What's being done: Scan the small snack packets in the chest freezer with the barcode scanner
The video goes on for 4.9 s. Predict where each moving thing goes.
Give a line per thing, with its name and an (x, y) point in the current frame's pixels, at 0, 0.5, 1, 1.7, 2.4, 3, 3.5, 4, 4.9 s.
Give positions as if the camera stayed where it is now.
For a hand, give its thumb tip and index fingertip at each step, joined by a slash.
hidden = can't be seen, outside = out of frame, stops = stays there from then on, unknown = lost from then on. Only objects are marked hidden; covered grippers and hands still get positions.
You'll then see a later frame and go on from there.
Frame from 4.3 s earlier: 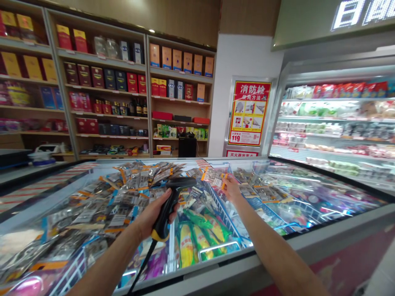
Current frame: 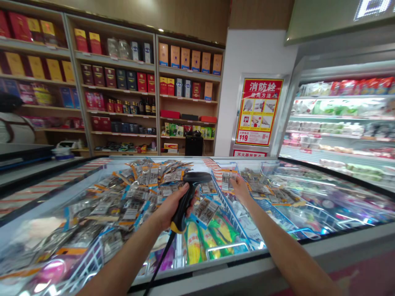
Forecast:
black and yellow barcode scanner: (187, 197) (183, 196) (178, 195) (181, 199) (181, 199) (177, 197) (179, 199) (178, 198) (173, 195)
orange-edged snack packet: (228, 181) (255, 190) hidden hidden hidden hidden hidden hidden hidden
blue-edged snack packet: (206, 210) (206, 210) (206, 210) (228, 178) (253, 182) hidden hidden hidden hidden
blue-edged snack packet: hidden hidden hidden hidden hidden (210, 188) (223, 176) (222, 178) (257, 188)
left hand: (189, 184)/(196, 194) (184, 182)/(193, 192) (179, 182)/(186, 191) (184, 185)/(191, 194) (184, 186)/(189, 195) (181, 185)/(185, 195) (182, 185)/(188, 195) (181, 185)/(187, 195) (176, 183)/(182, 192)
right hand: (231, 179)/(228, 178) (257, 185)/(260, 187) (212, 203)/(219, 200) (232, 182)/(234, 177) (255, 182)/(258, 178) (209, 184)/(217, 186) (222, 180)/(225, 178) (221, 181)/(224, 179) (257, 188)/(262, 187)

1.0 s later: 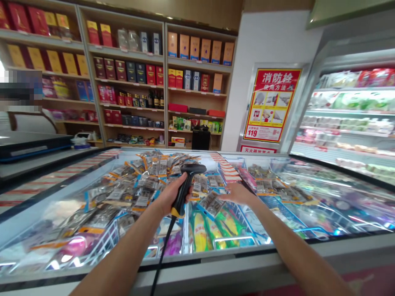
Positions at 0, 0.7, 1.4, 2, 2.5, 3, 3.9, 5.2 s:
blue-edged snack packet: (213, 204) (236, 171) (261, 177) hidden hidden hidden hidden hidden
blue-edged snack packet: hidden hidden hidden (215, 181) (230, 170) (228, 172) (264, 183) hidden
right hand: (218, 196)/(225, 194) (239, 176)/(240, 172) (263, 178)/(266, 174) (215, 177)/(222, 180) (228, 174)/(231, 172) (227, 175)/(230, 173) (264, 183)/(269, 182) (226, 174)/(231, 172)

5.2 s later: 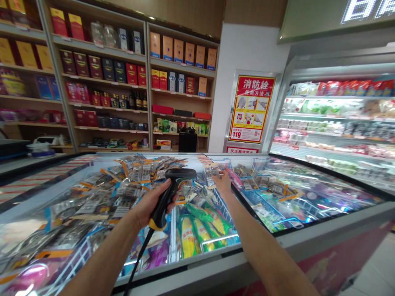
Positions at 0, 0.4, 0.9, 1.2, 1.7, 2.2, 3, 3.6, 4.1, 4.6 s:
black and yellow barcode scanner: (169, 194) (166, 193) (160, 191) (160, 192) (162, 192) (167, 195) (163, 193) (157, 194) (154, 193) (161, 195)
clear snack packet: (213, 174) (239, 175) hidden hidden hidden hidden hidden hidden hidden hidden
blue-edged snack packet: hidden hidden (200, 181) (198, 181) (199, 179) (212, 178) (242, 180) (247, 185) stops
left hand: (172, 182)/(177, 192) (169, 180)/(173, 191) (165, 178)/(169, 189) (164, 178)/(169, 189) (165, 179)/(170, 190) (171, 182)/(178, 191) (167, 180)/(171, 192) (161, 181)/(164, 193) (159, 181)/(164, 191) (164, 181)/(169, 193)
right hand: (214, 176)/(218, 173) (240, 178)/(244, 176) (236, 175)/(239, 175) (195, 181)/(200, 187) (210, 172)/(206, 175) (220, 168)/(218, 170) (251, 172)/(250, 171) (198, 177)/(200, 184) unknown

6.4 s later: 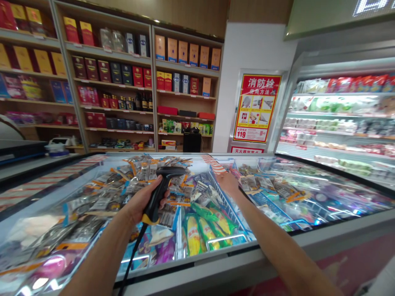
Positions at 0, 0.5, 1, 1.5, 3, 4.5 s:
black and yellow barcode scanner: (160, 191) (149, 195) (158, 196) (157, 196) (153, 194) (164, 198)
orange-edged snack packet: hidden (187, 197) (202, 180) (212, 176) (248, 185) (248, 185)
orange-edged snack packet: hidden hidden hidden hidden (180, 185) (208, 181)
left hand: (164, 178)/(170, 186) (153, 182)/(159, 191) (161, 185)/(167, 194) (159, 184)/(164, 193) (156, 182)/(161, 192) (166, 186)/(174, 193)
right hand: (218, 175)/(220, 180) (189, 188)/(193, 190) (207, 174)/(208, 176) (217, 172)/(217, 172) (181, 181)/(188, 174) (216, 168)/(217, 161)

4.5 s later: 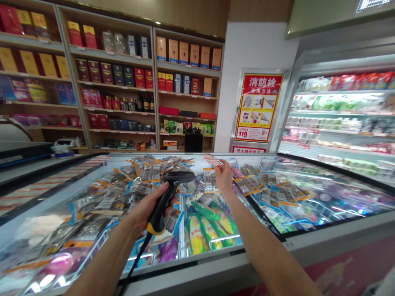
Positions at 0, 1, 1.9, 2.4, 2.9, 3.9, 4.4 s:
black and yellow barcode scanner: (167, 197) (155, 194) (160, 196) (164, 197) (167, 195) (151, 189) (102, 196)
orange-edged snack packet: (210, 180) (237, 188) (237, 188) (237, 188) (237, 188) hidden hidden
blue-edged snack packet: hidden (190, 185) (201, 185) (208, 178) (214, 181) (253, 182) hidden
left hand: (169, 185)/(177, 192) (157, 183)/(163, 190) (163, 184)/(168, 194) (167, 186)/(172, 195) (170, 184)/(175, 192) (153, 179)/(160, 185) (107, 186)/(117, 191)
right hand: (217, 167)/(219, 160) (190, 180)/(194, 185) (204, 184)/(205, 180) (210, 177)/(211, 174) (215, 179)/(217, 176) (254, 180)/(254, 180) (110, 247)/(115, 212)

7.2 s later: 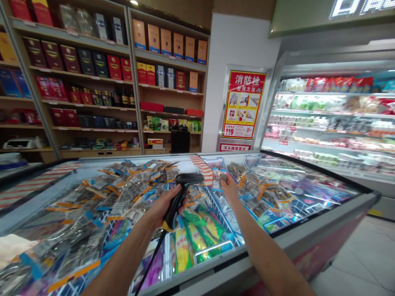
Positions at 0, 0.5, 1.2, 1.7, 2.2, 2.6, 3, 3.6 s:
black and yellow barcode scanner: (178, 197) (182, 201) (162, 200) (157, 201) (161, 202) (162, 200) (164, 200) (154, 198)
blue-edged snack packet: (219, 180) (216, 179) (243, 178) hidden hidden hidden hidden hidden
orange-edged snack packet: hidden hidden hidden (192, 189) (201, 179) (203, 179) (206, 179) (239, 183)
left hand: (183, 186)/(188, 195) (185, 189)/(191, 198) (167, 188)/(169, 199) (159, 188)/(166, 197) (164, 190)/(169, 201) (164, 189)/(172, 195) (164, 189)/(172, 199) (154, 187)/(163, 192)
right hand: (221, 180)/(220, 175) (218, 182)/(217, 178) (240, 180)/(239, 180) (190, 193)/(198, 192) (207, 182)/(208, 181) (207, 184)/(207, 182) (211, 183)/(211, 182) (241, 181)/(243, 178)

